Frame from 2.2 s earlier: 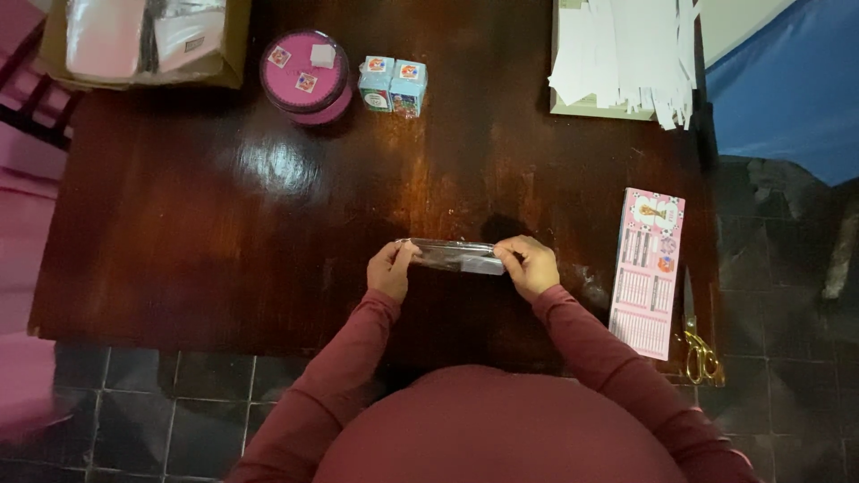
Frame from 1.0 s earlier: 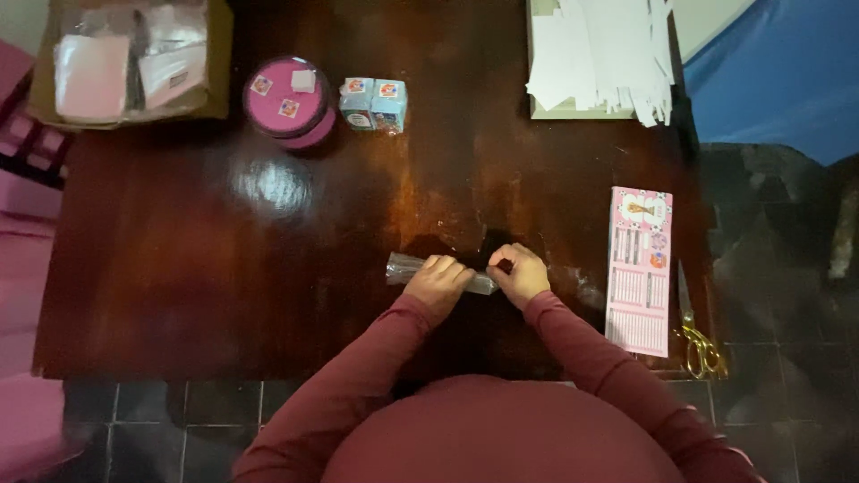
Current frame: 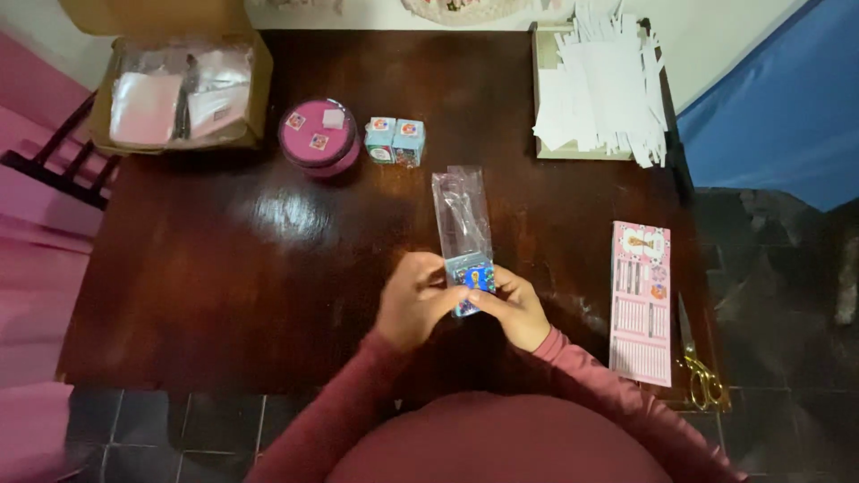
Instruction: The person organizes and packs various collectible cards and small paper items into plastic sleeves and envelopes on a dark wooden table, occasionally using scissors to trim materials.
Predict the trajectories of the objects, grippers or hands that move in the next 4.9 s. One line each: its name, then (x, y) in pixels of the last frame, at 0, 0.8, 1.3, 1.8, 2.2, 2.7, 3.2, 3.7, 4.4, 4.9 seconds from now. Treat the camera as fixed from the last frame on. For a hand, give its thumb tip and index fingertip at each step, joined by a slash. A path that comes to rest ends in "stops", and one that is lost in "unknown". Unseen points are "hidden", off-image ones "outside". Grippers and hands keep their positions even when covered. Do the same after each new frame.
clear plastic sleeve with a stack of small cards: (468, 268) (450, 274) (437, 315) (413, 264) (429, 277) (448, 276) (446, 304) (451, 309) (451, 318) (453, 346)
left hand: (458, 292)/(442, 266) (448, 288)/(427, 261) (432, 323)/(419, 293) (405, 269)/(404, 251) (426, 295)/(415, 259) (442, 299)/(433, 277) (435, 277)/(427, 253) (434, 264)/(435, 255) (434, 263)/(437, 252) (433, 270)/(423, 248)
right hand: (472, 296)/(465, 283) (485, 292)/(488, 262) (482, 256)/(459, 237) (459, 318)/(461, 291) (455, 314)/(448, 288) (457, 316)/(456, 276) (460, 330)/(451, 304) (466, 338)/(455, 312) (466, 344)/(455, 319) (476, 376)/(440, 295)

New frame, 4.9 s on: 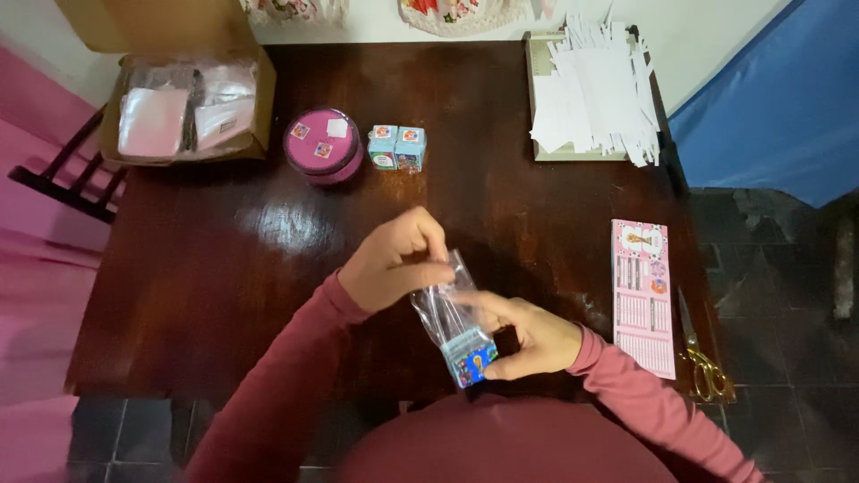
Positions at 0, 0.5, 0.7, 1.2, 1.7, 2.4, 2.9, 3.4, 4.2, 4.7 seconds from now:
clear plastic sleeve with a stack of small cards: (464, 343) (471, 346) (472, 334) (469, 332) (475, 315) (472, 303) (459, 300) (455, 308) (469, 320) (473, 332)
left hand: (444, 271)/(433, 250) (456, 277)/(456, 280) (454, 293)/(466, 289) (445, 302)/(452, 278) (461, 309)/(461, 283) (451, 290)/(461, 288) (439, 278)/(444, 278) (436, 282)/(443, 288) (452, 326)/(447, 325) (472, 355)/(468, 345)
right hand: (486, 372)/(449, 296) (492, 375)/(454, 310) (487, 364)/(454, 298) (484, 359)/(455, 294) (491, 342)/(462, 285) (483, 322)/(482, 268) (469, 326)/(480, 290) (476, 326)/(478, 284) (495, 326)/(484, 288) (473, 331)/(473, 277)

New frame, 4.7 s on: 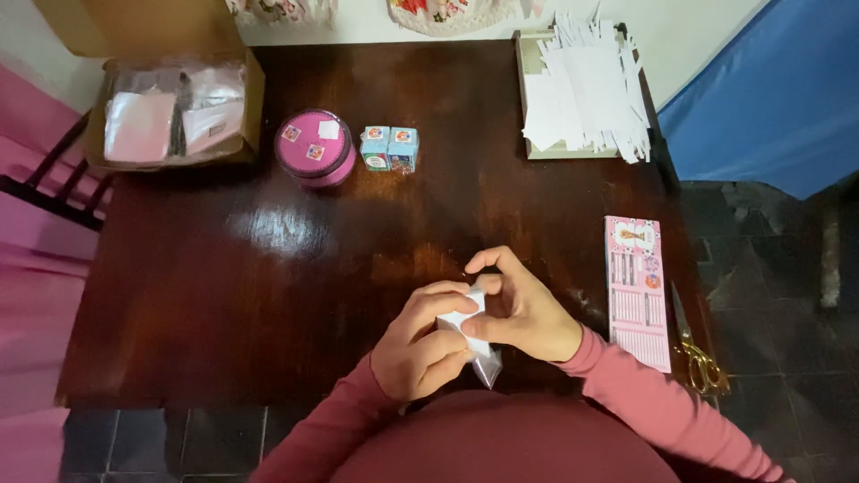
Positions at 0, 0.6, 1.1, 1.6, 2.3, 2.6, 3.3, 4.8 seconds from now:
clear plastic sleeve with a stack of small cards: (468, 329) (440, 293) (452, 306) (455, 311) (454, 300) (450, 305) (434, 300) (396, 304)
left hand: (468, 352)/(465, 342) (445, 315)/(433, 312) (452, 326)/(439, 324) (449, 321)/(436, 322) (437, 324)/(424, 264) (452, 323)/(448, 274) (420, 299)/(410, 278) (379, 307)/(374, 287)
right hand: (469, 328)/(467, 274) (469, 331)/(483, 310) (465, 327)/(467, 320) (470, 313)/(475, 280) (463, 308)/(490, 281) (458, 307)/(474, 279) (445, 305)/(440, 276) (437, 285)/(427, 277)

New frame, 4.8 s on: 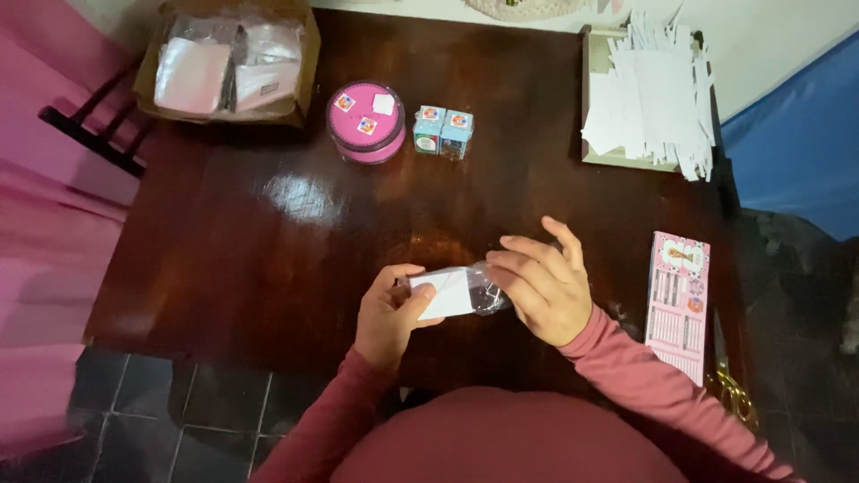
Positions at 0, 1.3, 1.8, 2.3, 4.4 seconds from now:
clear plastic sleeve with a stack of small cards: (450, 291) (466, 257) (472, 258) (497, 254) (546, 269)
left hand: (428, 292)/(422, 271) (439, 291)/(422, 254) (456, 291)/(436, 261) (472, 299)/(464, 260) (541, 271)/(537, 261)
right hand: (501, 279)/(494, 269) (469, 297)/(468, 271) (467, 280)/(470, 258) (501, 263)/(496, 256) (560, 275)/(554, 252)

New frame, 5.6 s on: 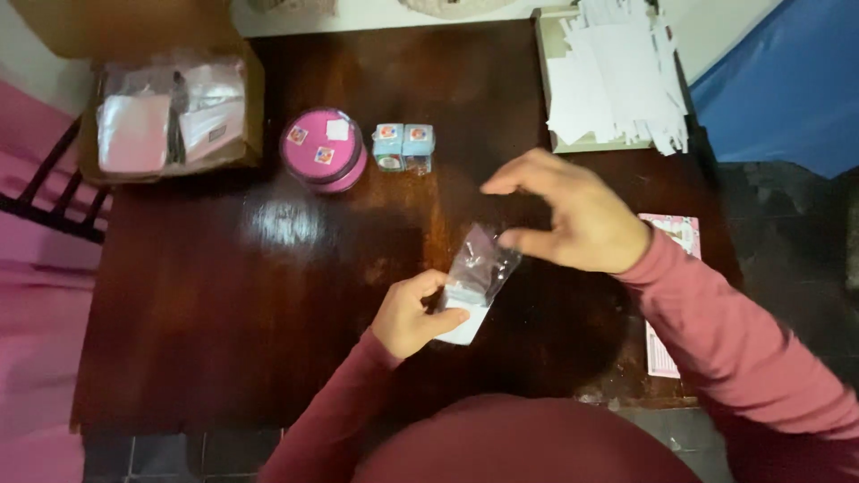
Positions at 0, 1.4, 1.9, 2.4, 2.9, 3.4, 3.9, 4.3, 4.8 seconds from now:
clear plastic sleeve with a stack of small cards: (468, 298) (464, 326) (477, 321) (475, 320) (480, 324) (478, 336) (479, 341) (478, 338) (477, 332)
left hand: (463, 312)/(460, 289) (452, 337)/(468, 311) (460, 343)/(474, 298) (470, 333)/(457, 280) (473, 341)/(478, 296) (468, 351)/(476, 296) (470, 354)/(474, 309) (469, 351)/(479, 303) (471, 345)/(474, 297)
right hand: (506, 240)/(492, 191) (524, 241)/(514, 251) (513, 283)/(504, 253) (473, 310)/(472, 299) (492, 284)/(482, 264) (495, 276)/(476, 253) (489, 288)/(465, 256) (499, 289)/(470, 250) (482, 286)/(479, 276)

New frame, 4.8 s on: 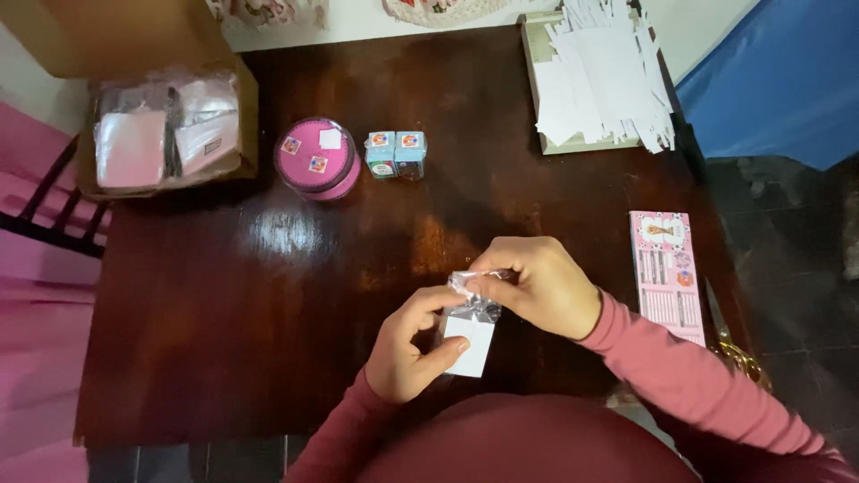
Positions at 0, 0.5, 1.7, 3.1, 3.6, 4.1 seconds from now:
clear plastic sleeve with a stack of small cards: (468, 334) (453, 324) (453, 319) (465, 322) (467, 328) (452, 328)
left hand: (463, 347)/(464, 300) (451, 326)/(424, 283) (447, 317)/(431, 285) (464, 329)/(458, 290) (465, 332)/(464, 289) (457, 320)/(422, 283)
right hand: (472, 289)/(469, 279) (468, 332)/(452, 310) (445, 338)/(452, 330) (474, 269)/(480, 262) (474, 284)/(473, 268) (462, 314)/(452, 304)

